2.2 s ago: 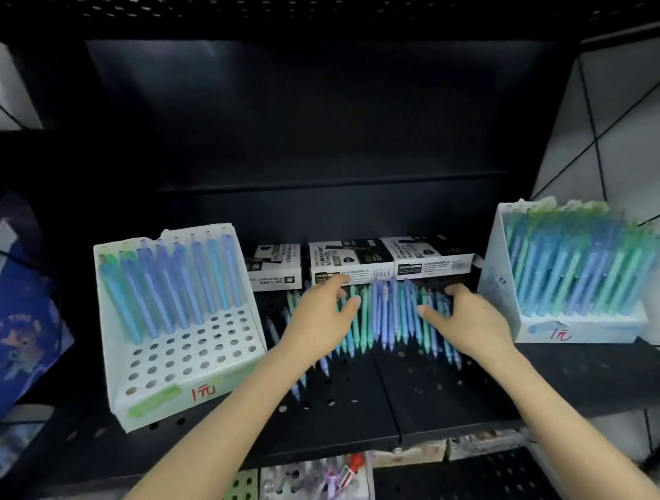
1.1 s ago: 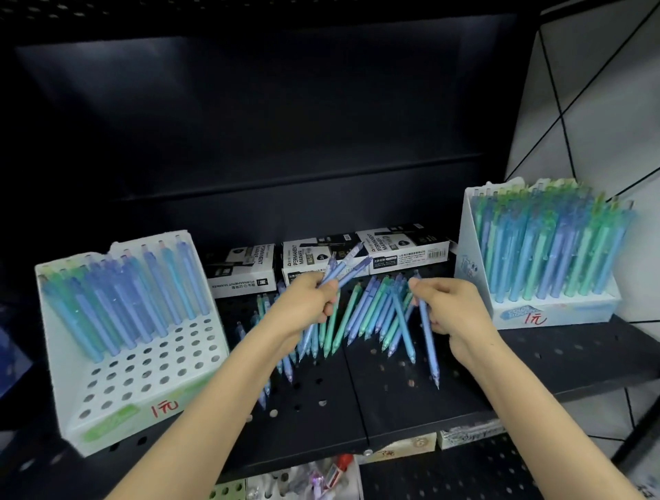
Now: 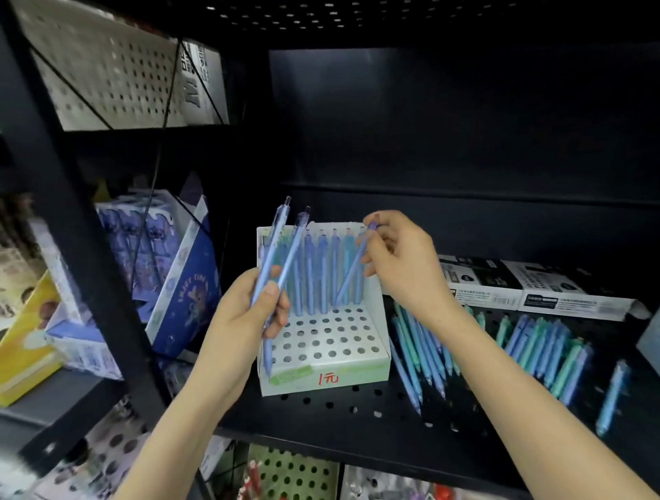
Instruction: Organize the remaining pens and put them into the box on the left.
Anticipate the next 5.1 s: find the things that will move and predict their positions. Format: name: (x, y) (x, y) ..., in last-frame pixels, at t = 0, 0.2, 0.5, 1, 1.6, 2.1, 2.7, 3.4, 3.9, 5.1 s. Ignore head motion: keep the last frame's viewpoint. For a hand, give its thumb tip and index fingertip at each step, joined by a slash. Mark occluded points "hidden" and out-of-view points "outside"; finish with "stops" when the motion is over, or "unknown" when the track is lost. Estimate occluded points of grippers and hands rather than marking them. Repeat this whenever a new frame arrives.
periwinkle blue pen: (353, 268) (343, 274) (334, 274) hidden hidden hidden hidden hidden hidden hidden
periwinkle blue pen: (290, 260) (291, 261) (291, 260) (364, 245) (354, 272) (342, 278) hidden hidden hidden hidden
periwinkle blue pen: (268, 335) (269, 335) (267, 334) (275, 326) (284, 316) (293, 313) (381, 264) hidden hidden hidden
periwinkle blue pen: (269, 256) (272, 256) (273, 256) (302, 257) (286, 258) (300, 253) (243, 243) (289, 256) (309, 269) hidden
left hand: (276, 279)/(291, 268) (279, 280)/(294, 267) (280, 281)/(295, 270) (297, 287)/(315, 277) (293, 280)/(303, 287) (306, 278)/(316, 285) (251, 275)/(261, 275) (269, 284)/(285, 292) (246, 298)/(254, 267) (305, 335)/(313, 310)
right hand: (369, 230)/(360, 225) (351, 239)/(341, 233) (334, 237)/(335, 222) (389, 207)/(377, 222) (360, 250)/(356, 244) (331, 239)/(333, 246) (404, 230)/(399, 233) (320, 243)/(319, 245) (333, 227)/(325, 245) (477, 308)/(472, 307)

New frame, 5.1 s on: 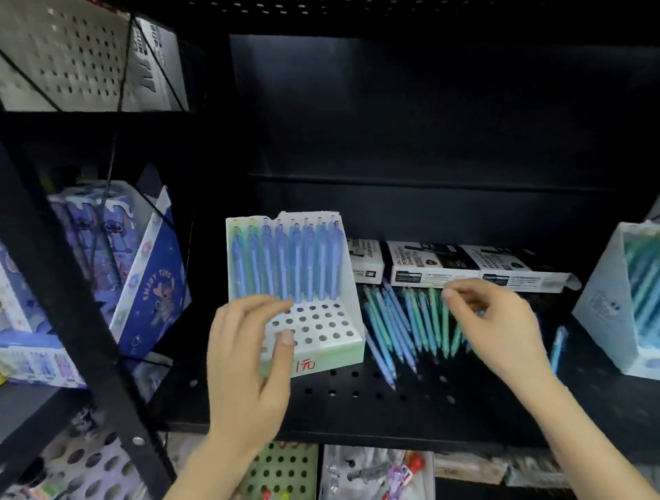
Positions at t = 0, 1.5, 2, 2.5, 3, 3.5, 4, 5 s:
light blue pen: (557, 350) (557, 350) (587, 403) (584, 391) (552, 328) (338, 261) (267, 264) (257, 273)
green pen: hidden hidden hidden hidden hidden (243, 240) (212, 251) (262, 250)
light blue pen: hidden hidden hidden hidden (412, 290) (238, 299) (204, 303) (236, 288)
light blue pen: hidden hidden (422, 311) (417, 286) (415, 241) (222, 221) (192, 229) (238, 228)
left hand: (286, 322)/(293, 298) (433, 338)/(384, 287) (412, 318)/(406, 296) (406, 297)/(396, 303) (414, 260)/(426, 268) (236, 255)/(248, 279) (204, 262)/(222, 275) (242, 268)/(263, 288)
right hand: (445, 288)/(440, 288) (515, 333)/(537, 307) (525, 325)/(526, 313) (531, 318)/(529, 309) (554, 272)/(537, 267) (373, 210)/(364, 202) (282, 211)/(274, 196) (279, 198)/(265, 214)

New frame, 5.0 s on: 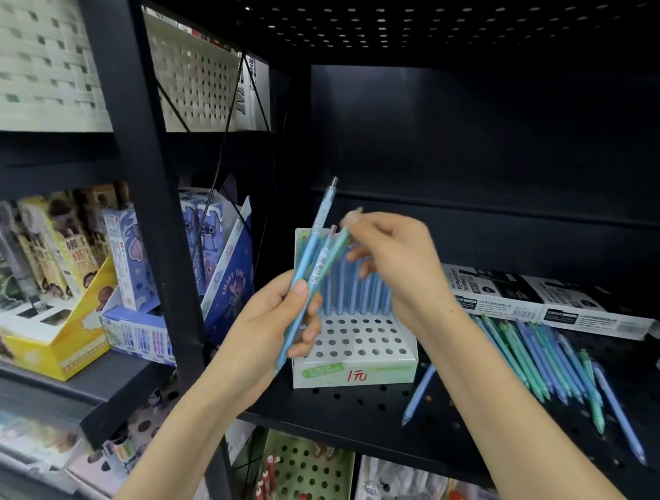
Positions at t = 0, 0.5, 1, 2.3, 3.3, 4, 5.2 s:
green pen: (330, 261) (352, 271) (330, 286) (331, 277) stops
light blue pen: (307, 294) (280, 295) (294, 286) (342, 290) (341, 281) stops
light blue pen: (312, 239) (278, 243) (293, 240) (299, 263) (364, 285) (355, 281) hidden
periwinkle blue pen: (419, 393) (419, 393) (419, 393) (419, 393) (419, 393) (419, 393) (428, 376)
left hand: (313, 276)/(328, 296) (283, 275)/(303, 276) (293, 277)/(304, 296) (294, 290)/(302, 275) (308, 307)/(292, 261) (323, 305)/(323, 288) (449, 356)/(437, 333)
right hand: (349, 214)/(336, 228) (368, 224)/(363, 230) (330, 239)/(335, 238) (342, 258)/(341, 247) (375, 244)/(363, 244) (468, 286)/(468, 280) (618, 386)/(631, 379)

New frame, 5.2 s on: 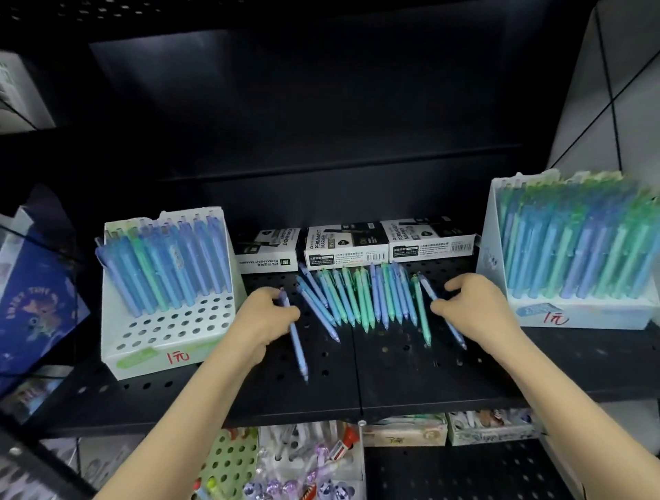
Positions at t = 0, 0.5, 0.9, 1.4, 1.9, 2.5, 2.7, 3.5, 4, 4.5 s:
periwinkle blue pen: (295, 336) (307, 311) (302, 329) (300, 309) (246, 294) (168, 304) (171, 298) (48, 283) (56, 278) (94, 300)
periwinkle blue pen: (319, 314) (317, 314) (313, 327) (303, 316) (245, 305) (165, 315) (163, 317) (61, 310) (66, 307) (98, 324)
periwinkle blue pen: (442, 311) (414, 295) (394, 284) (374, 246) (248, 243) (197, 306) (186, 309) (183, 262) (149, 274) hidden
green pen: (422, 311) (417, 313) (424, 329) (413, 301) (294, 315) (182, 341) (175, 347) (69, 317) (61, 310) (162, 242)
left hand: (294, 313)/(289, 295) (336, 303)/(307, 281) (327, 302)/(318, 296) (311, 256)/(322, 271) (285, 265)/(286, 271) (194, 265)/(213, 272) (202, 268)/(209, 277) (93, 252)/(86, 260) (100, 247)/(89, 254) (87, 250)/(109, 249)
right hand: (433, 300)/(450, 290) (393, 294)/(416, 270) (398, 290)/(403, 299) (392, 269)/(377, 283) (278, 278)/(273, 305) (187, 271)/(180, 288) (152, 256)/(157, 257) (176, 218)/(188, 229) (121, 239)/(136, 239) (198, 222)/(206, 226)

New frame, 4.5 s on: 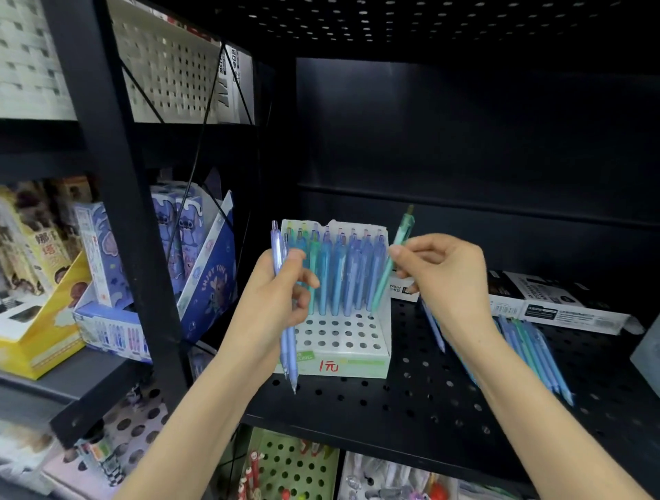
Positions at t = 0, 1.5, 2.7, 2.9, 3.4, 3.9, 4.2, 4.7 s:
periwinkle blue pen: (280, 294) (304, 323) hidden hidden hidden hidden hidden hidden
periwinkle blue pen: (290, 320) (306, 344) (339, 284) (361, 286) (403, 279) (377, 289) stops
green pen: (391, 261) (364, 278) stops
left hand: (296, 247)/(310, 250) (338, 284)/(348, 293) (344, 288)/(343, 277) (367, 301)/(361, 292) (303, 302)/(275, 258) (311, 309)/(274, 262) (316, 313)/(305, 291) (460, 323)/(429, 303)
right hand: (391, 243)/(395, 248) (340, 271)/(339, 283) (367, 258)/(363, 269) (368, 275)/(360, 284) (420, 247)/(418, 256) (380, 262)/(383, 276) (496, 293)/(497, 301) (526, 346)/(558, 333)

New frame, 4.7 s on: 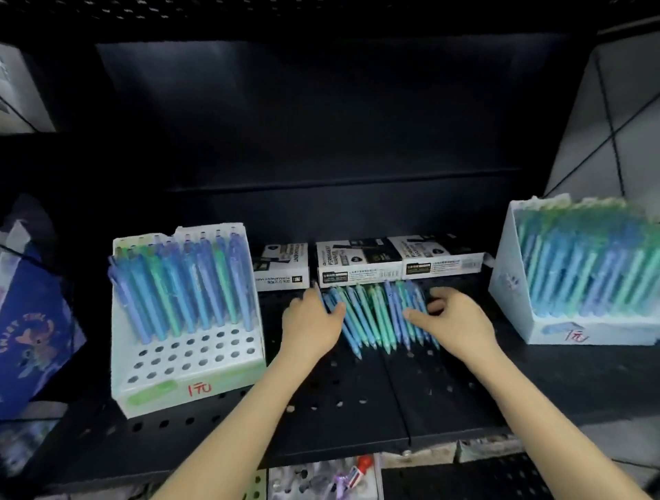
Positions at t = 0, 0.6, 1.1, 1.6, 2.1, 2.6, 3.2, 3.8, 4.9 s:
light blue pen: hidden (429, 326) (424, 320) (353, 351) (298, 293) (250, 284) (240, 283) (230, 291) (223, 298)
periwinkle blue pen: hidden (411, 306) (408, 305) (321, 314) (226, 313) (132, 322) (133, 323) (127, 320) (224, 274)
periwinkle blue pen: (317, 304) (323, 298) (313, 301) (304, 268) (214, 259) (116, 258) (116, 258) (118, 252) (174, 262)
light blue pen: (343, 328) (334, 337) (307, 348) (308, 339) (216, 332) (119, 347) (118, 344) (110, 344) (163, 304)
left hand: (343, 299)/(316, 287) (341, 319)/(334, 309) (310, 324)/(321, 317) (329, 280)/(336, 296) (227, 283)/(234, 313) (133, 296)/(143, 323) (135, 297)/(147, 319) (132, 298)/(144, 320) (168, 304)/(168, 330)
right hand: (401, 306)/(430, 285) (410, 317)/(427, 295) (405, 310)/(403, 295) (318, 327)/(313, 292) (286, 278)/(281, 292) (243, 267)/(247, 275) (229, 269)/(235, 255) (212, 267)/(228, 271) (224, 239)/(225, 252)

